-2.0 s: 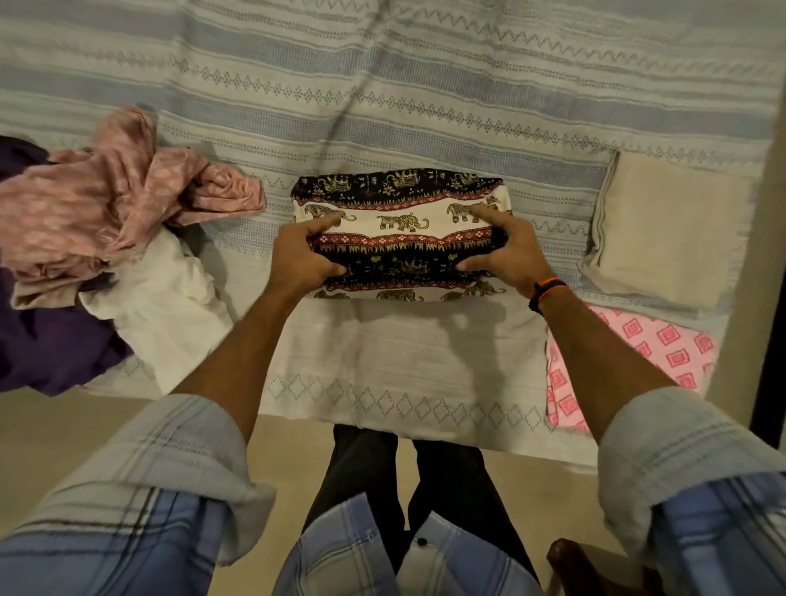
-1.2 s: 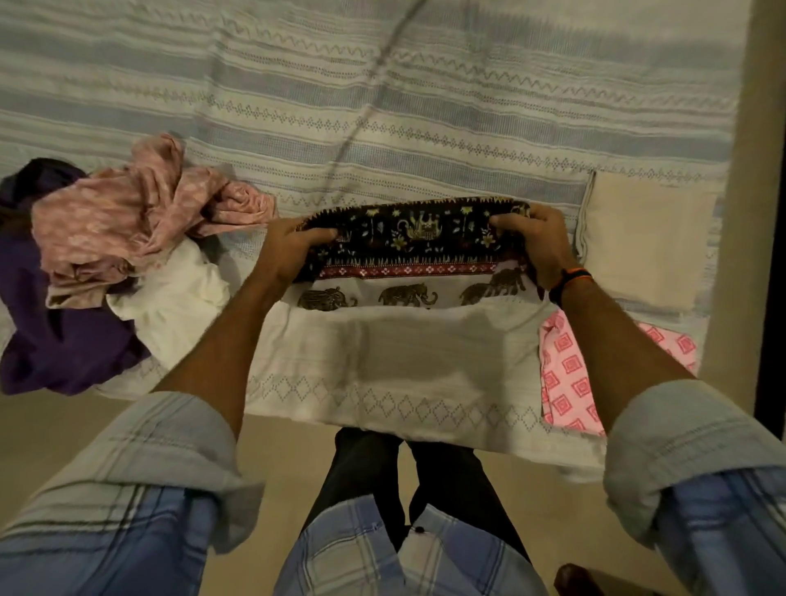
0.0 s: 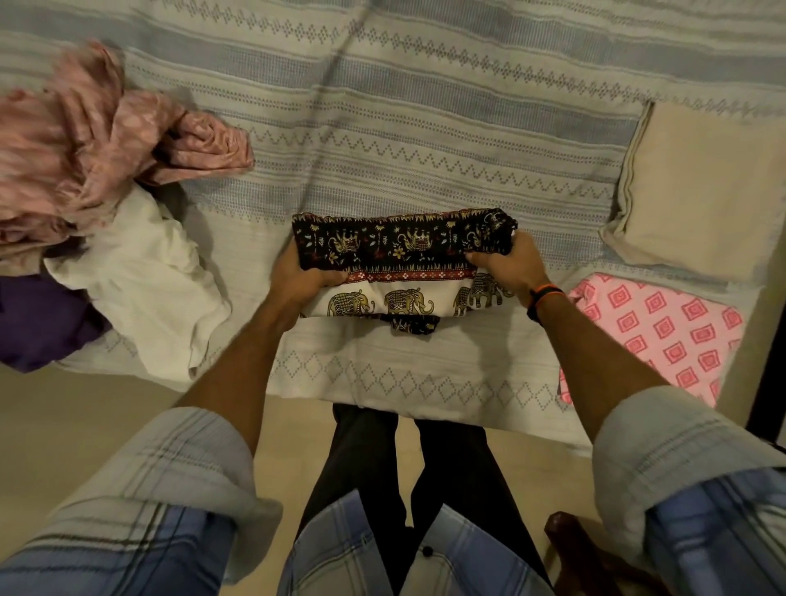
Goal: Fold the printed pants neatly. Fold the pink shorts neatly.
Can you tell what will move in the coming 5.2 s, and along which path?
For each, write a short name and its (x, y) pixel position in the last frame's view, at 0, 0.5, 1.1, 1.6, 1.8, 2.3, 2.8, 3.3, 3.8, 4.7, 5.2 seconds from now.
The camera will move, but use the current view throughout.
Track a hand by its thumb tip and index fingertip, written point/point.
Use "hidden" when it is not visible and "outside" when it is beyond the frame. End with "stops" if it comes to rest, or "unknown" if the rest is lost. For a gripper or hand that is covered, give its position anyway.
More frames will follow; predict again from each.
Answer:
elephant-print pants: (404, 264) (412, 263) (513, 311) (594, 341) (602, 340) (597, 343) (589, 340) (617, 338) (637, 321) (637, 321) hidden
left hand: (350, 279)/(322, 240) (347, 284)/(330, 248) (484, 344)/(469, 306) (600, 372)/(581, 335) (606, 365)/(586, 330) (623, 369)/(628, 317) (613, 374)/(623, 318) (655, 400)/(634, 333) (544, 476)/(491, 406) (110, 519)/(53, 479) outside
right hand: (466, 255)/(475, 241) (489, 265)/(495, 249) (641, 347)/(646, 332) (740, 380)/(744, 364) (748, 379)/(750, 362) (691, 373)/(711, 337) (663, 377)/(685, 332) (705, 391)/(718, 347) (613, 475)/(630, 416) (184, 457)/(175, 393) (53, 295)/(44, 232)

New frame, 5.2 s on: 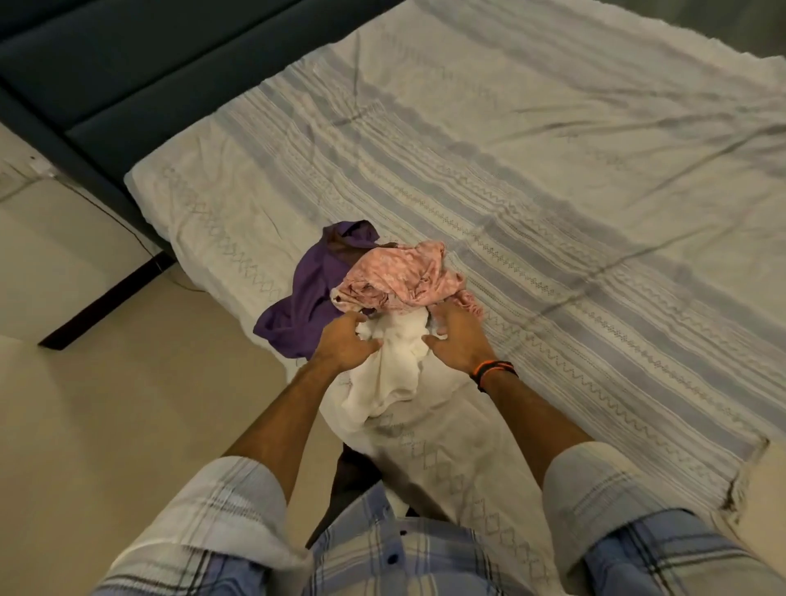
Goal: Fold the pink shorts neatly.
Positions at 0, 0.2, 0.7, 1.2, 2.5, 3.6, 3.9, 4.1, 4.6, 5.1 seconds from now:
pink leaf-print shorts: (403, 278) (403, 278) (417, 302) (420, 286) (403, 212) (532, 230) (581, 263) (612, 281) (635, 267) (637, 258)
left hand: (383, 340)/(363, 319) (377, 306)/(367, 290) (384, 284)/(379, 245) (390, 237)/(387, 239) (369, 181)/(356, 156) (542, 148)/(547, 151) (699, 276)/(648, 227) (752, 329)/(714, 284) (752, 204)/(772, 222) (707, 255)/(691, 181)
right hand: (422, 338)/(433, 313) (414, 306)/(424, 287) (401, 279)/(409, 269) (399, 262)/(413, 240) (400, 86)/(380, 98) (510, 237)/(533, 223) (730, 230)/(699, 234) outside outside outside

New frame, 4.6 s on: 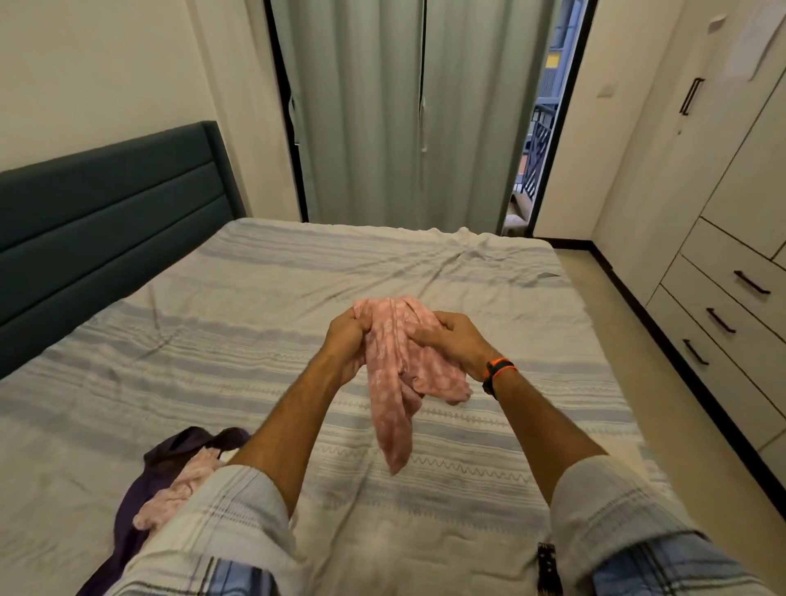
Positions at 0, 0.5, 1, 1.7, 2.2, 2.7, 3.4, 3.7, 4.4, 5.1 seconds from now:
pink leaf-print shorts: (399, 362) (391, 354) (377, 377) (383, 382) (365, 387) (357, 401) (360, 401) (367, 383) (390, 353) (415, 338)
left hand: (369, 312)/(385, 315) (372, 340)/(352, 310) (364, 300)/(361, 303) (379, 327)/(364, 325) (367, 306)/(366, 330) (357, 322)/(369, 316) (352, 315)/(358, 307) (339, 297)/(352, 286) (312, 270)/(313, 268) (356, 228)/(356, 230)
right hand: (405, 333)/(410, 331) (406, 305)/(402, 313) (383, 281)/(388, 299) (398, 310)/(395, 301) (390, 300)/(398, 310) (362, 334)/(377, 311) (362, 314)/(365, 310) (401, 351)/(410, 350) (481, 276)/(465, 272) (526, 247)/(522, 247)

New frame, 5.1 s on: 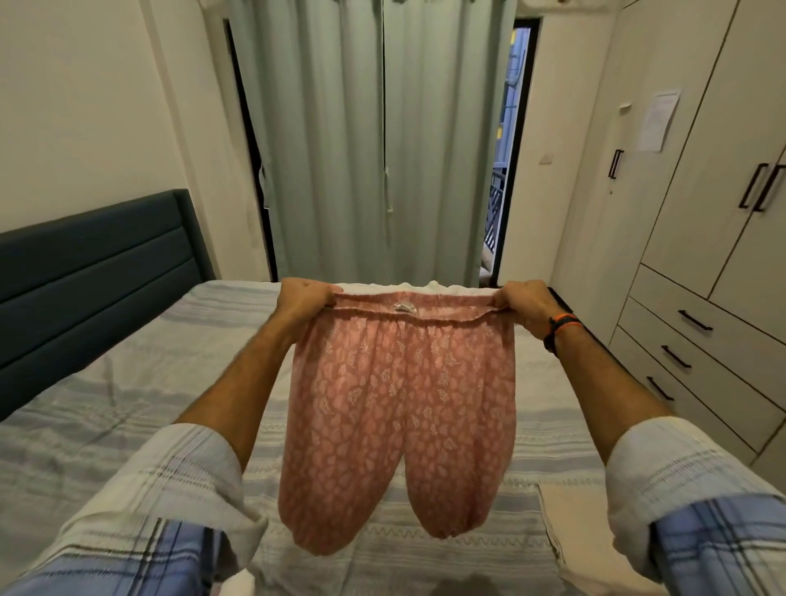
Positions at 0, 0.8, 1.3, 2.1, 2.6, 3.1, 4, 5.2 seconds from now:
pink leaf-print shorts: (403, 403) (400, 404) (401, 460) (395, 456) (402, 462) (405, 436) (419, 452) (438, 432)
left hand: (339, 296)/(339, 298) (339, 315)/(342, 323) (342, 354)/(340, 360) (405, 379)/(416, 368) (387, 366)/(363, 350) (395, 368)/(386, 362) (386, 377)/(385, 383) (396, 439)/(395, 437)
right hand: (500, 306)/(496, 306) (482, 314)/(475, 317) (470, 341)/(472, 356) (411, 361)/(412, 367) (405, 354)/(399, 350) (437, 353)/(438, 361) (467, 366)/(464, 374) (472, 444)/(478, 457)

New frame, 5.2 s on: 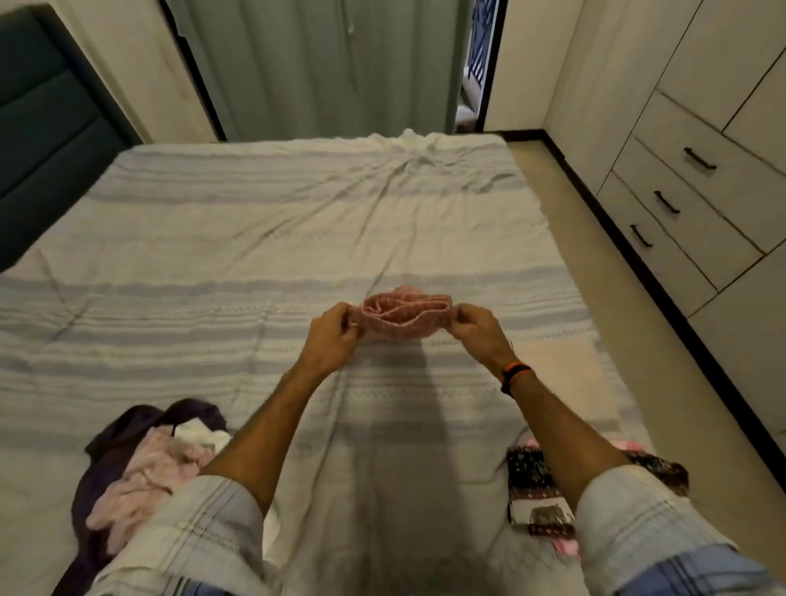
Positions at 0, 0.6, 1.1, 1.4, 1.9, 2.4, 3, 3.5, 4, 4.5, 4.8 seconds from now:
pink leaf-print shorts: (405, 313) (407, 414) (409, 516) (419, 562) (417, 517) (409, 486) (403, 474) (403, 475) (404, 481) (422, 557) (426, 563)
left hand: (358, 325)/(357, 322) (384, 491)/(376, 486) outside outside outside (386, 525)/(382, 527) (417, 538)/(399, 499) (388, 585)/(390, 522) (371, 576)/(390, 531) outside outside
right hand: (443, 323)/(450, 335) (459, 480)/(472, 493) outside outside (483, 590)/outside (452, 504)/(455, 515) (422, 544)/(423, 508) (446, 588)/(430, 517) (457, 550)/(442, 534) outside outside

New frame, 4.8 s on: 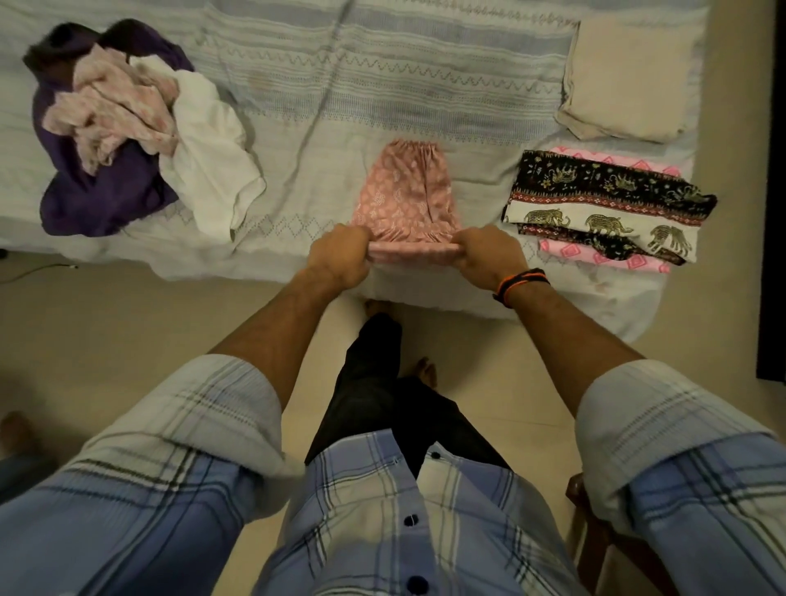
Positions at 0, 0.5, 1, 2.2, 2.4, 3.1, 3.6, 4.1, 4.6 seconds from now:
pink leaf-print shorts: (409, 206) (404, 174) (408, 156) (409, 167) (410, 169) (473, 150) (612, 170) (634, 189) (626, 190)
left hand: (357, 256)/(366, 242) (341, 145)/(342, 143) (349, 105)/(344, 110) (384, 165)/(351, 163) (382, 171)/(358, 165) (445, 149)/(415, 136) (592, 164)/(545, 147) (608, 188)/(573, 168) (600, 201)/(592, 159)
right hand: (457, 255)/(460, 255) (473, 161)/(462, 150) (464, 116)/(475, 101) (430, 168)/(463, 173) (434, 171)/(456, 172) (505, 138)/(530, 144) (649, 169)/(662, 162) (672, 191)/(682, 185) (645, 215)/(657, 183)

